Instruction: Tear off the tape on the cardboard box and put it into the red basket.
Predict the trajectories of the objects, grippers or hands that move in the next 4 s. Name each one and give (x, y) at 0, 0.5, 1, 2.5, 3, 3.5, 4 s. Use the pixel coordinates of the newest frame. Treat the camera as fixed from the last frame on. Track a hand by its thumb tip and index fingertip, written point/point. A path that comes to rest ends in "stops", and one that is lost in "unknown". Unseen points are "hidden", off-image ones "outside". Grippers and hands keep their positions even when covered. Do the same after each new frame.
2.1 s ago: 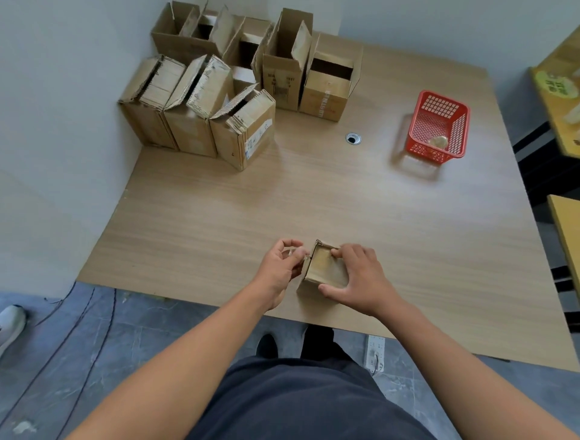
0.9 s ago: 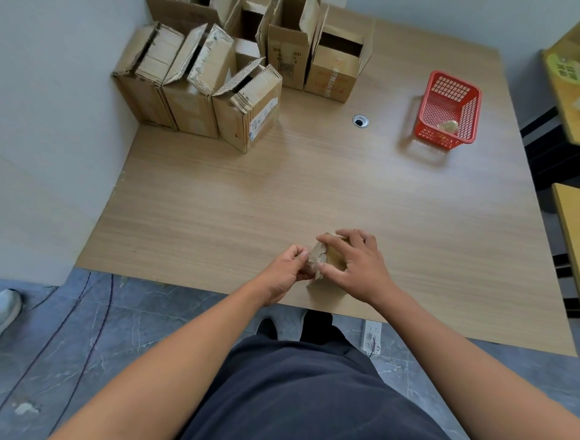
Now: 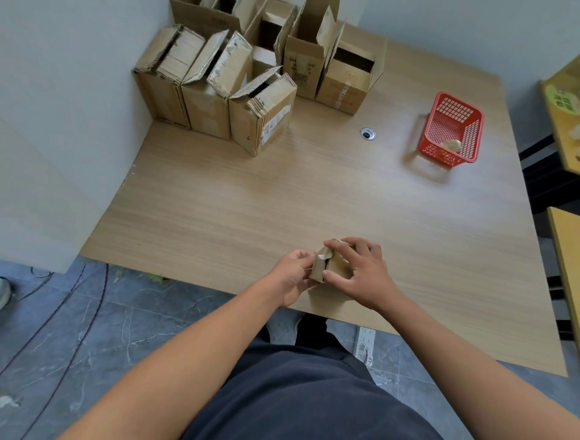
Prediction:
small cardboard box with white label: (332, 265) (336, 266) (336, 267) (384, 273) stops
left hand: (315, 257)/(315, 257) (326, 259)/(323, 256) (317, 255)/(324, 257) (388, 269)/(385, 252) (387, 269)/(384, 265) (379, 263)/(380, 254) (375, 264)/(372, 252)
right hand: (324, 271)/(326, 243) (320, 271)/(328, 243) (327, 275)/(328, 249) (393, 291)/(395, 251) (394, 289)/(397, 249) stops

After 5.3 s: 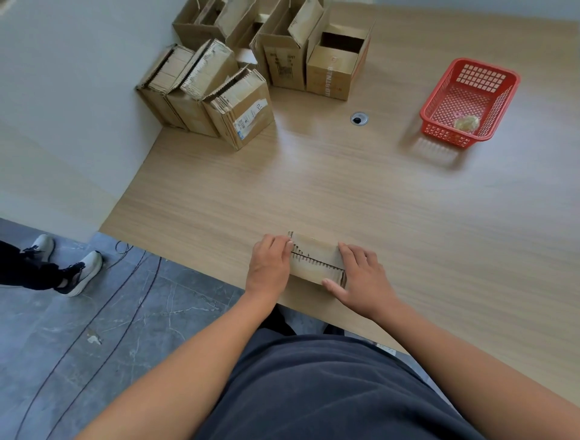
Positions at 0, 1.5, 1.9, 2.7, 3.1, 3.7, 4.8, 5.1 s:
small cardboard box with white label: (314, 259) (305, 260) (305, 262) (306, 261) (307, 262) (305, 264) (300, 267) (300, 268)
left hand: (289, 243)/(288, 243) (285, 234)/(282, 242) (281, 239)/(283, 243) (286, 231)/(284, 236) (282, 233)/(284, 239) (280, 247)/(282, 251) (281, 250)/(285, 251) (282, 255)/(282, 255)
right hand: (324, 279)/(341, 242) (303, 278)/(310, 239) (305, 282)/(308, 242) (306, 282)/(307, 242) (307, 284)/(309, 244) (306, 285)/(306, 245) (298, 287)/(302, 247) (297, 286)/(303, 249)

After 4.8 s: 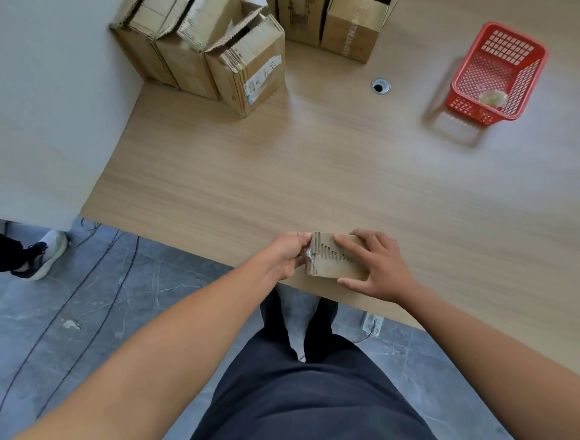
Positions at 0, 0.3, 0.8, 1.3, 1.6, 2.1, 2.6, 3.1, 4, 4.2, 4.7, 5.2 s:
small cardboard box with white label: (338, 258) (338, 259) (333, 263) (334, 266) (335, 262) (330, 258) (330, 265) (327, 251) (339, 233) (357, 222) (417, 201) (507, 182)
strip of clear tape: (309, 255) (308, 256) (308, 256) (310, 265) (309, 261) (308, 254) (310, 262) (298, 251) (313, 214) (328, 202) (390, 181) (472, 147)
left hand: (311, 237)/(317, 239) (313, 243)/(317, 244) (308, 230)/(310, 240) (312, 237)/(312, 242) (309, 235)/(318, 246) (302, 254)/(305, 246) (304, 266)/(308, 261) (293, 255)/(289, 254) (315, 217)/(313, 210) (337, 208)/(330, 190) (394, 185)/(391, 179) (482, 139)/(473, 118)
right hand: (339, 279)/(337, 236) (337, 278)/(338, 237) (315, 285)/(328, 231) (315, 289)/(329, 241) (315, 284)/(330, 237) (310, 275)/(332, 229) (319, 284)/(330, 243) (320, 270)/(333, 229) (327, 244)/(347, 219) (347, 231)/(366, 204) (410, 205)/(428, 180) (502, 184)/(524, 167)

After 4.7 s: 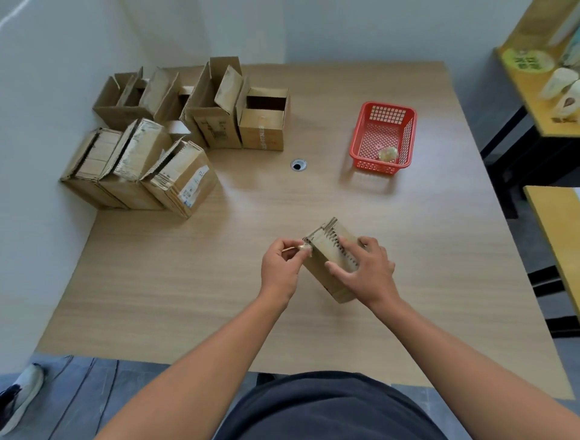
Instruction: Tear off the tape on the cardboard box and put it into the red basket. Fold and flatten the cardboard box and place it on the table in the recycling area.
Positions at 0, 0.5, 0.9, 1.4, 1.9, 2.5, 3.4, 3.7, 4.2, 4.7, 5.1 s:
small cardboard box with white label: (333, 259) (407, 222) (426, 193) (423, 194) (424, 192) (346, 263) (269, 289) (271, 289) (280, 290) (274, 292) (276, 281)
strip of clear tape: (305, 248) (361, 204) (388, 158) stops
left hand: (308, 251)/(302, 247) (363, 198)/(350, 184) (391, 155)/(388, 153) (389, 147)/(388, 149) (387, 146)/(382, 143) (344, 257)/(329, 247) (248, 286)/(253, 272) (252, 288)/(255, 256) (274, 273)/(275, 250) (250, 273)/(250, 284) (235, 274)/(244, 261)
right hand: (328, 264)/(339, 238) (403, 225)/(417, 206) (418, 199)/(431, 183) (416, 204)/(429, 191) (417, 203)/(429, 190) (355, 278)/(352, 253) (275, 298)/(294, 275) (297, 291)/(294, 268) (304, 297)/(311, 290) (274, 292)/(299, 282) (312, 278)/(321, 258)

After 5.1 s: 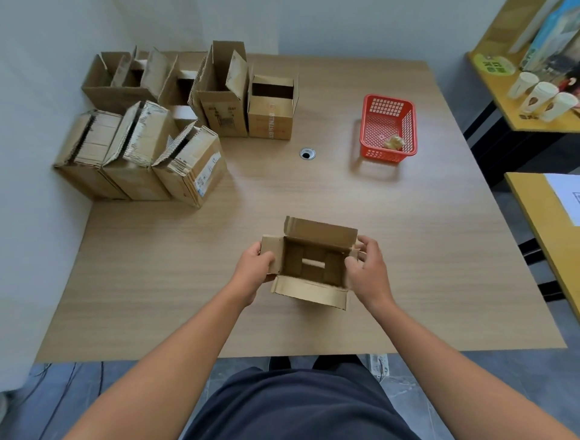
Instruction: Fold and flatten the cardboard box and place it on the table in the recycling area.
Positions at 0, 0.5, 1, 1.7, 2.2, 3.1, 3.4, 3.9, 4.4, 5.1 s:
small cardboard box with white label: (314, 263) (313, 288) (311, 290) (295, 295) (280, 303) (281, 290) (321, 259) (450, 276) outside outside
left hand: (270, 259)/(278, 245) (267, 260)/(276, 274) (287, 282)/(285, 266) (270, 289)/(263, 278) (249, 298)/(247, 288) (250, 278)/(232, 268) (285, 250)/(271, 224) (409, 250)/(420, 230) outside outside
right hand: (351, 257)/(356, 238) (347, 295)/(341, 275) (352, 312)/(335, 273) (331, 280)/(322, 266) (298, 288)/(281, 275) (305, 292)/(317, 262) (350, 265)/(360, 240) (488, 299)/(519, 273) outside outside

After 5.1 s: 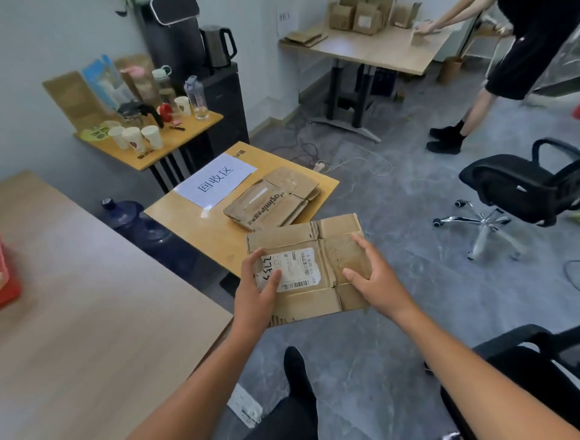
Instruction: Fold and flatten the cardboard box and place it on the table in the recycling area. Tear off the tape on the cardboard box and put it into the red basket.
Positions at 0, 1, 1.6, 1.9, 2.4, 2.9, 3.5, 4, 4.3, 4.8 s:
small cardboard box with white label: (309, 269) (271, 192) (278, 203) (274, 196) (274, 196) hidden hidden hidden hidden hidden
left hand: (277, 268)/(263, 248) (265, 198)/(245, 197) (274, 210)/(250, 210) (255, 204)/(235, 204) (165, 329)/(133, 337) outside outside outside unknown
right hand: (344, 270)/(351, 234) (285, 185)/(282, 171) (288, 193)/(283, 184) (273, 186)/(265, 177) (188, 293)/(163, 280) outside outside outside outside outside

